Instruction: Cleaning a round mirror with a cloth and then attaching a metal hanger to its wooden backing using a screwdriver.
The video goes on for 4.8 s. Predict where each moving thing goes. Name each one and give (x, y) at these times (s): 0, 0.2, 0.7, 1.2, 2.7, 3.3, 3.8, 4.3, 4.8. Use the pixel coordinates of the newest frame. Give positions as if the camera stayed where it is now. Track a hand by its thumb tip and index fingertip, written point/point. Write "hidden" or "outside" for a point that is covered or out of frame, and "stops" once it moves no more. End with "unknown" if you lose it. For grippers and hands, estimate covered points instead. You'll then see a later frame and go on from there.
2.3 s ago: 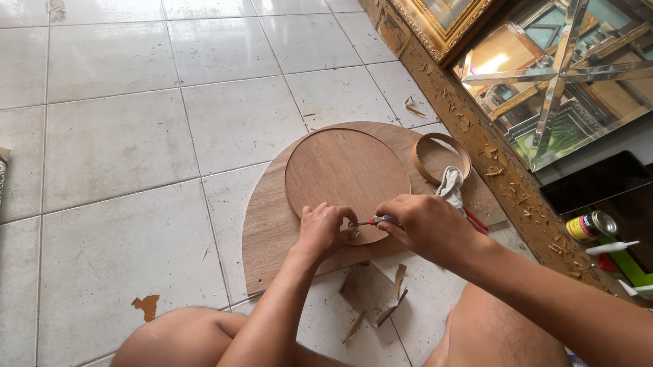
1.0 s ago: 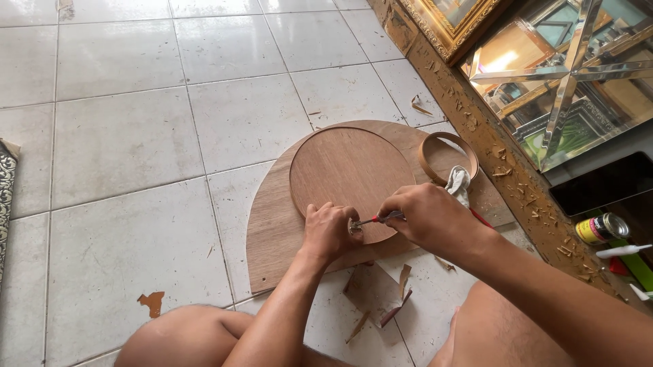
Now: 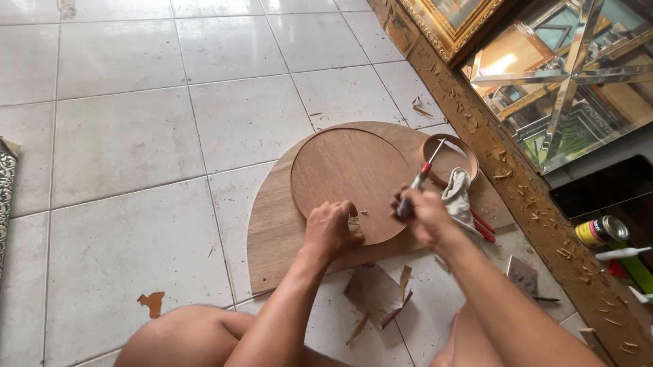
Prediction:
red-collared screwdriver: (421, 177) (372, 192) (355, 202) (356, 199) (383, 199) (400, 202) (394, 203) (392, 204) (386, 204)
left hand: (359, 235)/(354, 218) (356, 234)/(351, 214) (344, 231)/(346, 219) (346, 226)/(347, 225) (354, 225)/(357, 230) stops
right hand: (403, 193)/(405, 186) (371, 216)/(374, 208) (363, 218)/(362, 204) (361, 215)/(362, 209) (389, 212)/(393, 215) (417, 201)/(413, 188) (408, 201)/(401, 189) (407, 201)/(400, 189) (395, 203)/(388, 192)

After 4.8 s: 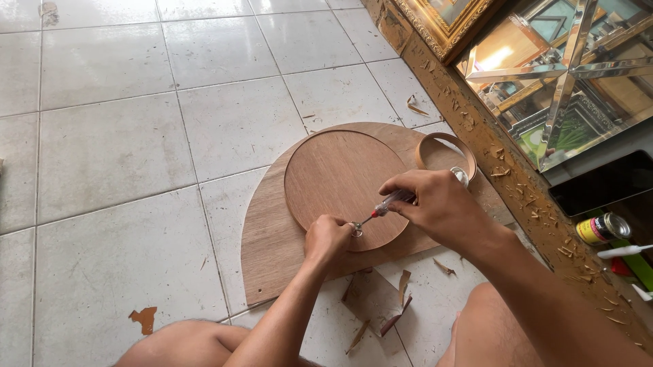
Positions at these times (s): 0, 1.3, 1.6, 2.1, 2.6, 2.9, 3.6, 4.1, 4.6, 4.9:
right hand: (390, 208)/(383, 196) (389, 208)/(383, 209) (395, 205)/(405, 199) (388, 202)/(391, 194) (384, 199)/(377, 192) (383, 192)/(392, 197) (379, 209)/(378, 191) (397, 204)/(389, 207) (387, 196)/(394, 197) (408, 205)/(385, 207)

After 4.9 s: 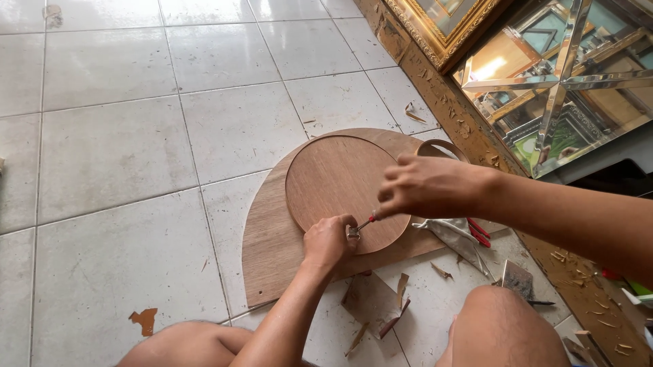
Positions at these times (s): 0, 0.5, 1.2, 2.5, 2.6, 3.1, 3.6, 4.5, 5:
red-collared screwdriver: (375, 216) (377, 219) (380, 213) (378, 214) (376, 215) (377, 215) (377, 219) (382, 211) (417, 187)
left hand: (352, 239)/(357, 227) (351, 239)/(356, 226) (352, 240)/(357, 228) (352, 241)/(356, 227) (352, 240)/(357, 226) (352, 240)/(357, 227) (351, 239)/(356, 228) (345, 234)/(345, 215) (320, 209)/(285, 200)
right hand: (407, 209)/(384, 211) (400, 212)/(390, 216) (396, 202)/(388, 198) (395, 207)/(390, 206) (405, 212)/(382, 205) (407, 207)/(385, 209) (400, 209)/(385, 216) (396, 196)/(398, 205) (409, 201)/(399, 209)

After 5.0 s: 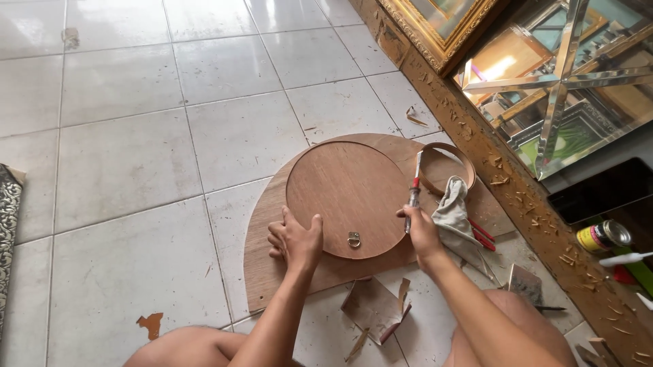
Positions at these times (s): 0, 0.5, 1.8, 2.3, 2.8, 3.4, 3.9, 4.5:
red-collared screwdriver: (415, 190) (424, 196) (397, 204) (392, 203) (389, 203) (391, 202) (386, 209) (389, 210)
metal D-ring hanger: (354, 240) hidden (359, 226) (359, 224) (359, 226) (362, 234) stops
small metal screw: (354, 234) hidden (357, 220) (355, 220) (354, 221) (359, 231) stops
left hand: (319, 214)/(286, 206) (339, 210)/(330, 226) (358, 226)/(347, 233) (359, 226)/(347, 233) (360, 227)/(348, 233) (361, 231)/(347, 239) (363, 234)/(352, 243) (361, 236)/(354, 246)
right hand: (408, 204)/(398, 212) (417, 200)/(406, 207) (426, 207)/(411, 192) (421, 204)/(401, 193) (418, 204)/(400, 192) (396, 178)/(405, 189) (397, 206)/(400, 204) (396, 207)/(397, 205)

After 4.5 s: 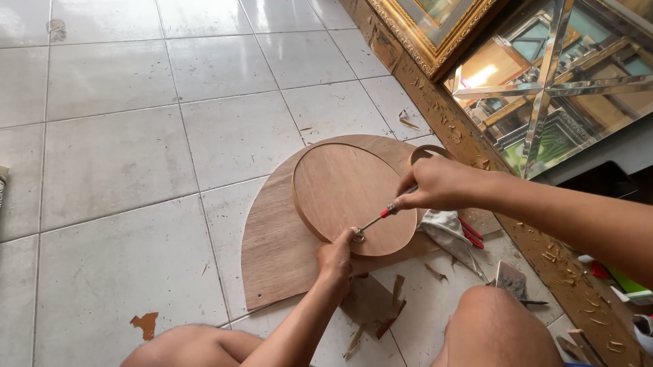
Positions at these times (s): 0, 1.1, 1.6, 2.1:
red-collared screwdriver: (391, 210) (389, 217) (389, 212) (418, 205)
left hand: (360, 236)/(352, 246) (361, 231)/(348, 242) (359, 230)/(348, 240) (363, 242)/(346, 260)
right hand: (399, 207)/(399, 206) (406, 211)/(388, 214) (418, 217)/(391, 202) (419, 228)/(415, 218)

